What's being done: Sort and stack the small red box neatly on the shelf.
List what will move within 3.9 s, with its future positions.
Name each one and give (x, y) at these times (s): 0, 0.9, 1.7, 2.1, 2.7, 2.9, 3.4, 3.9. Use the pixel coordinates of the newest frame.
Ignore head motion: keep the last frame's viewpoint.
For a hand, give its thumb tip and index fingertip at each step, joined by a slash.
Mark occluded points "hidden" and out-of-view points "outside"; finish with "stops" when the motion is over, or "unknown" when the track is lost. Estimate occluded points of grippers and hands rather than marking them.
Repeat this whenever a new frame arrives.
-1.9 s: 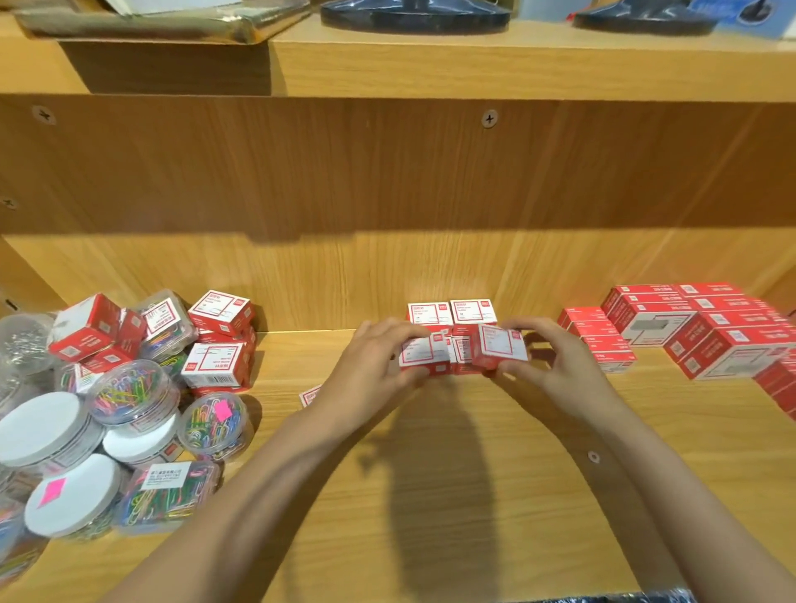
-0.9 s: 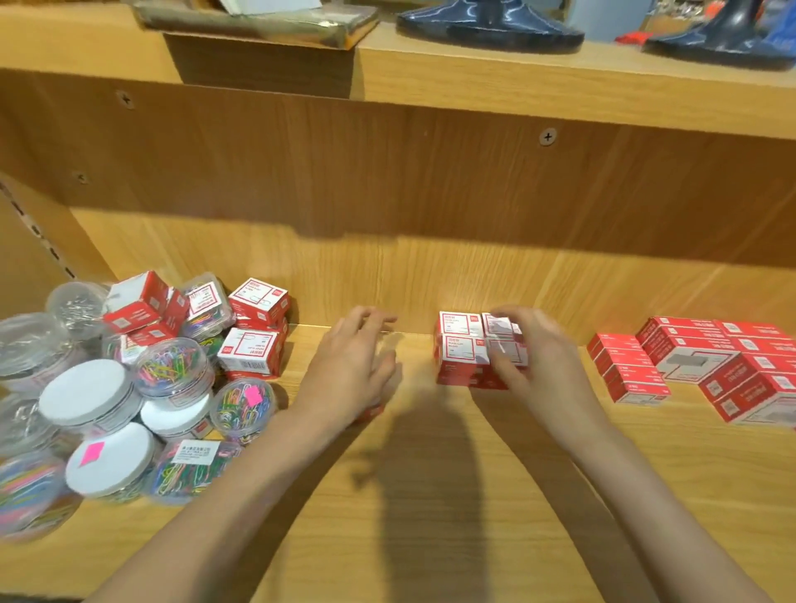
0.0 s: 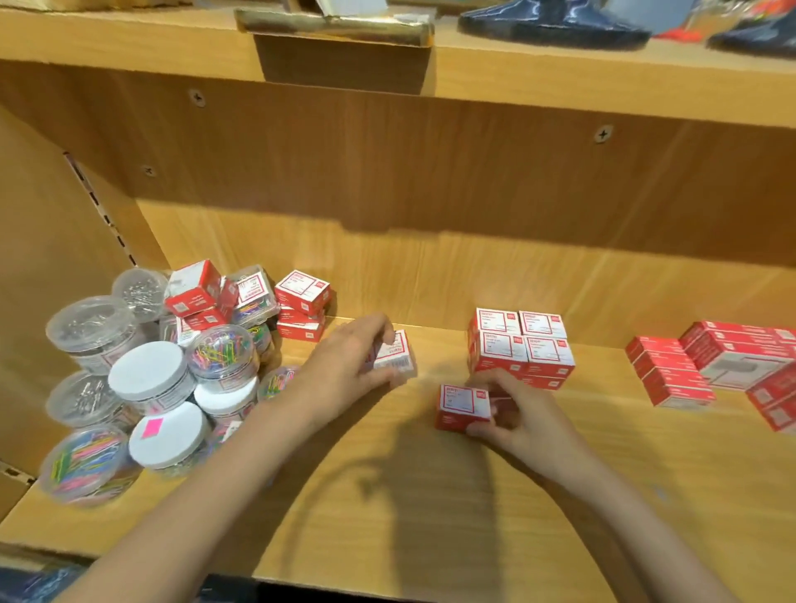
small red box: (463, 407) (551, 315) stops
small red box with barcode: (393, 356) (505, 313) (511, 314) (495, 306) (503, 308) stops
small red box: hidden (366, 375) (366, 375) (366, 375) (366, 375) (366, 375) (371, 377) (293, 349)
left hand: (400, 371)/(392, 343) (501, 330)/(499, 304) (534, 358)/(510, 292) (506, 382)/(463, 311) (491, 371)/(486, 297) (488, 371)/(480, 299) (373, 389)/(365, 373) (302, 360)/(295, 321)
right hand: (463, 429)/(465, 391) (572, 337)/(555, 316) (494, 317)/(507, 302) (500, 327)/(500, 302) (557, 345)/(550, 322) (558, 346)/(549, 324) (453, 327)/(434, 302) (304, 314)/(300, 289)

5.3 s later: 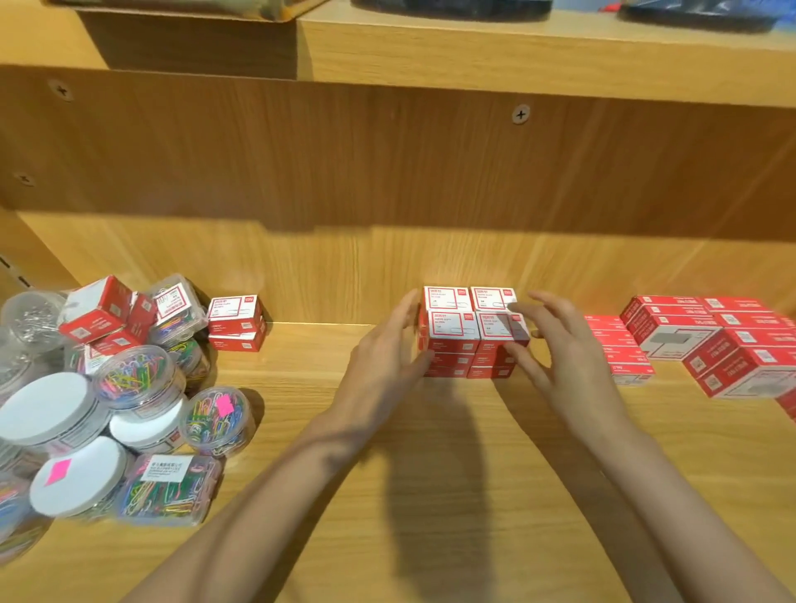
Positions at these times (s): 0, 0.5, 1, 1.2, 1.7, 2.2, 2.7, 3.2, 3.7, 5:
small red box: (234, 313) (234, 313) (261, 332) (291, 341) (422, 329) (465, 284) (511, 291) (496, 287) stops
small red box: (236, 339) (236, 339) (260, 357) (288, 365) (409, 356) (450, 309) (445, 290) (450, 289) stops
small red box with barcode: (94, 308) (94, 308) (108, 304) (134, 301) (321, 334) (358, 361) (335, 361) (335, 361) (324, 370) (364, 400)
small red box: (129, 326) (132, 325) (134, 325) (194, 334) (348, 356) (374, 380) (370, 380) (366, 381) (363, 381) (434, 412)
left hand: (434, 348)/(421, 283) (175, 353)/(173, 321) (132, 321)/(95, 260) (161, 309)/(119, 262) (341, 357)/(334, 297) (389, 356)/(380, 308) (435, 300)/(431, 277) (440, 299)/(436, 278) (355, 379)/(329, 340) (360, 429)/(372, 381)
right hand: (509, 343)/(510, 310) (260, 360)/(231, 304) (262, 366)/(240, 326) (292, 373)/(274, 328) (416, 355)/(410, 302) (465, 309)/(450, 270) (509, 315)/(514, 284) (512, 303)/(500, 283) (369, 405)/(360, 356) (434, 433)/(429, 393)

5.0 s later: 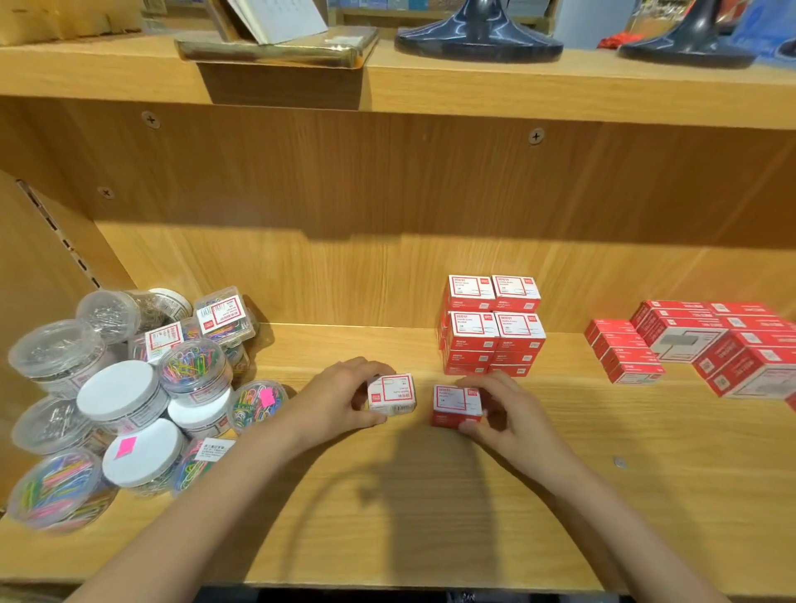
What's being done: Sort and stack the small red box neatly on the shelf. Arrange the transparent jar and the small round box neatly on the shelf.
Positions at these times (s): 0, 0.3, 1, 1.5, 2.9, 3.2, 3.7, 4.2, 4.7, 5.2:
small red box with barcode: (391, 394) (448, 337) (464, 305) (485, 289) (476, 313) stops
small red box: (456, 405) (514, 337) (526, 313) hidden (523, 313) (529, 315) stops
small round clip box with pink sticker: (257, 407) (257, 407) (257, 407) (257, 407) (257, 407) (257, 407) (257, 407) (257, 407) (257, 407) (347, 382)
left hand: (388, 420)/(398, 376) (442, 357)/(457, 309) (463, 326)/(457, 282) (491, 328)/(479, 288) (473, 333)/(447, 277) (472, 367)/(444, 306) (457, 362)/(455, 317) (445, 357)/(432, 310) (226, 373)/(238, 339) (218, 393)/(200, 361)
right hand: (457, 424)/(452, 386) (509, 361)/(523, 327) (542, 312)/(543, 293) (482, 292)/(495, 268) (532, 313)/(520, 280) (526, 346)/(544, 301) (524, 367)/(529, 316) (567, 336)/(575, 290) (307, 407)/(288, 372) (326, 408)/(336, 372)

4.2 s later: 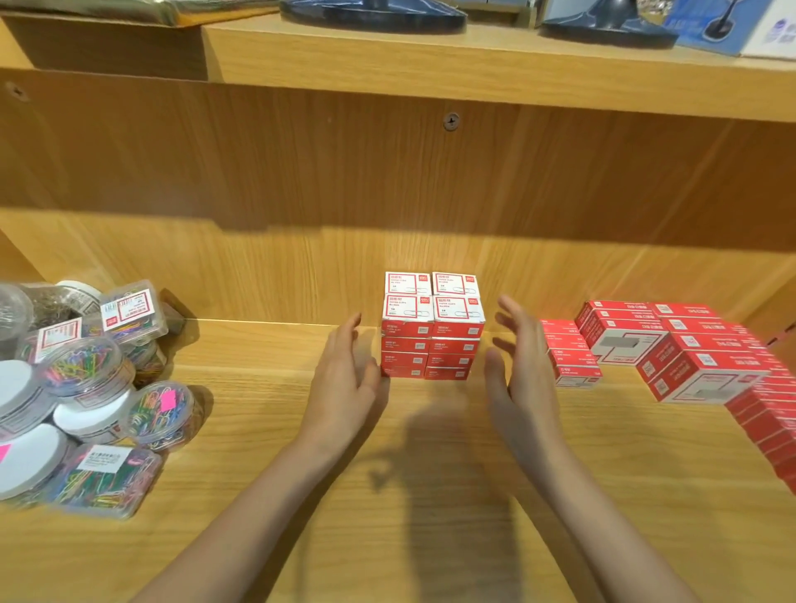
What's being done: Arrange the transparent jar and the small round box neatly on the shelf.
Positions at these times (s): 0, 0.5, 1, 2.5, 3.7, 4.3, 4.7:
small round clip box with pink sticker: (162, 414) (162, 414) (256, 384) (181, 372) (226, 338) stops
clear round jar of coloured clips: (85, 370) (93, 371) (101, 372) (178, 345) (221, 308) stops
clear rectangular clip case with white label: (105, 479) (105, 479) (105, 479) (105, 479) (105, 479) (145, 437) (246, 384)
clear rectangular clip case with red label: (131, 312) (131, 312) (131, 312) (131, 312) (164, 382) (182, 386) (252, 391)
clear rectangular clip case with red label: (57, 338) (57, 338) (57, 338) (57, 338) (83, 342) (88, 339) (119, 331)
left hand: (371, 358)/(359, 307) (99, 376)/(125, 338) (103, 397)/(90, 361) (36, 400)/(45, 364) (74, 355)/(76, 325) (93, 355)/(84, 309) (122, 354)/(117, 303)
right hand: (488, 339)/(497, 289) (204, 413)/(187, 374) (235, 412)/(246, 374) (167, 390)/(179, 337) (178, 420)/(174, 377) (132, 453)/(157, 424) (234, 418)/(239, 365)

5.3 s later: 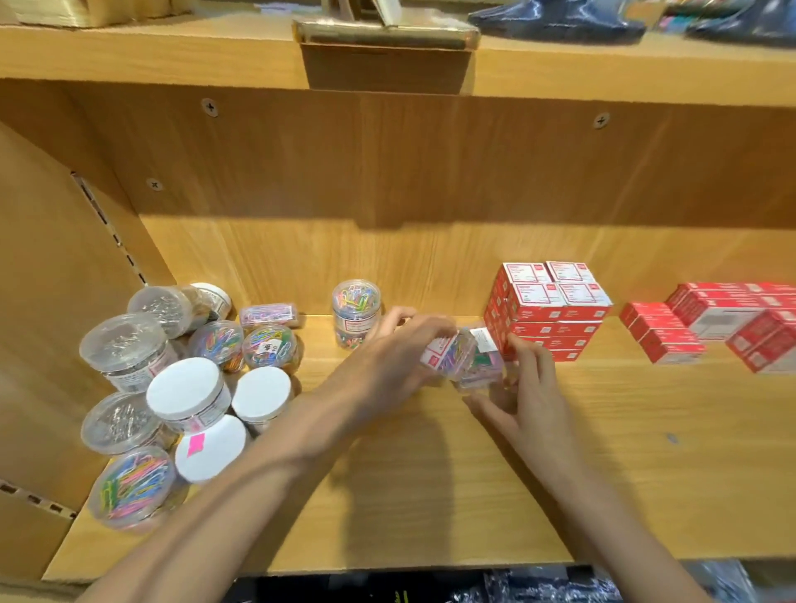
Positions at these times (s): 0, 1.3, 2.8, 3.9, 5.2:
clear round jar of coloured clips: (356, 302) (356, 302) (356, 302) (356, 302) (401, 294)
clear rectangular clip case with white label: (479, 356) (475, 325) stops
clear rectangular clip case with red label: (481, 379) (474, 343) stops
clear rectangular clip case with red label: (445, 353) (477, 299) (482, 307) stops
clear rectangular clip case with red label: (269, 316) (269, 316) (269, 316) (437, 281) (485, 288)
small round box of coloured clips: (270, 348) (270, 348) (303, 346) (344, 324) (344, 324)
left hand: (441, 371)/(453, 325) (474, 347)/(461, 319) (203, 370)/(215, 363) (296, 354)/(315, 331) (327, 335)/(325, 307)
right hand: (469, 396)/(502, 334) (490, 317)/(500, 309) (318, 358)/(309, 351) (440, 282)/(447, 258) (414, 332)/(388, 298)

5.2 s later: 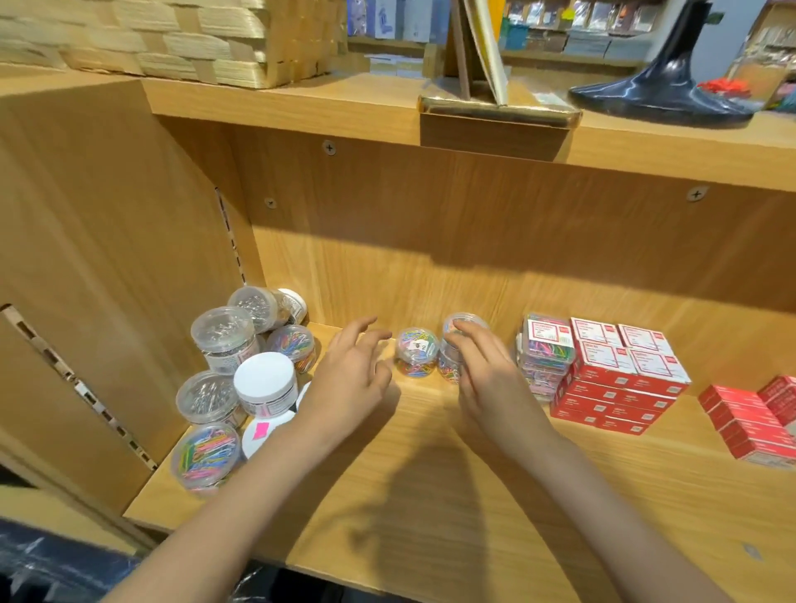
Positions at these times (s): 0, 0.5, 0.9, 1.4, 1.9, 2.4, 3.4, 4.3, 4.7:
clear jar with white lid: hidden (313, 411) (366, 401) (352, 410) (352, 410) (360, 394) (356, 348) stops
white-lidded jar with pink sticker: (266, 435) (266, 435) (266, 435) (265, 445) (377, 381) (374, 365) (361, 328) stops
clear jar with white lid: (266, 383) (266, 383) (269, 384) (201, 382) (264, 379) (298, 388) (364, 318) (376, 298) (372, 298)
left hand: (387, 357)/(390, 331) (271, 407)/(260, 373) (275, 401)/(255, 380) (214, 405)/(193, 386) (282, 398)/(254, 382) (314, 406)/(294, 388) (376, 333)/(358, 311) (359, 357)/(348, 318) (242, 406)/(251, 384)
right hand: (470, 370)/(449, 332) (291, 422)/(295, 389) (349, 420)/(348, 374) (251, 479)/(271, 431) (371, 410)/(383, 373) (368, 404)/(379, 352) (379, 382)/(387, 310) (388, 331)/(389, 283) (282, 425)/(275, 383)

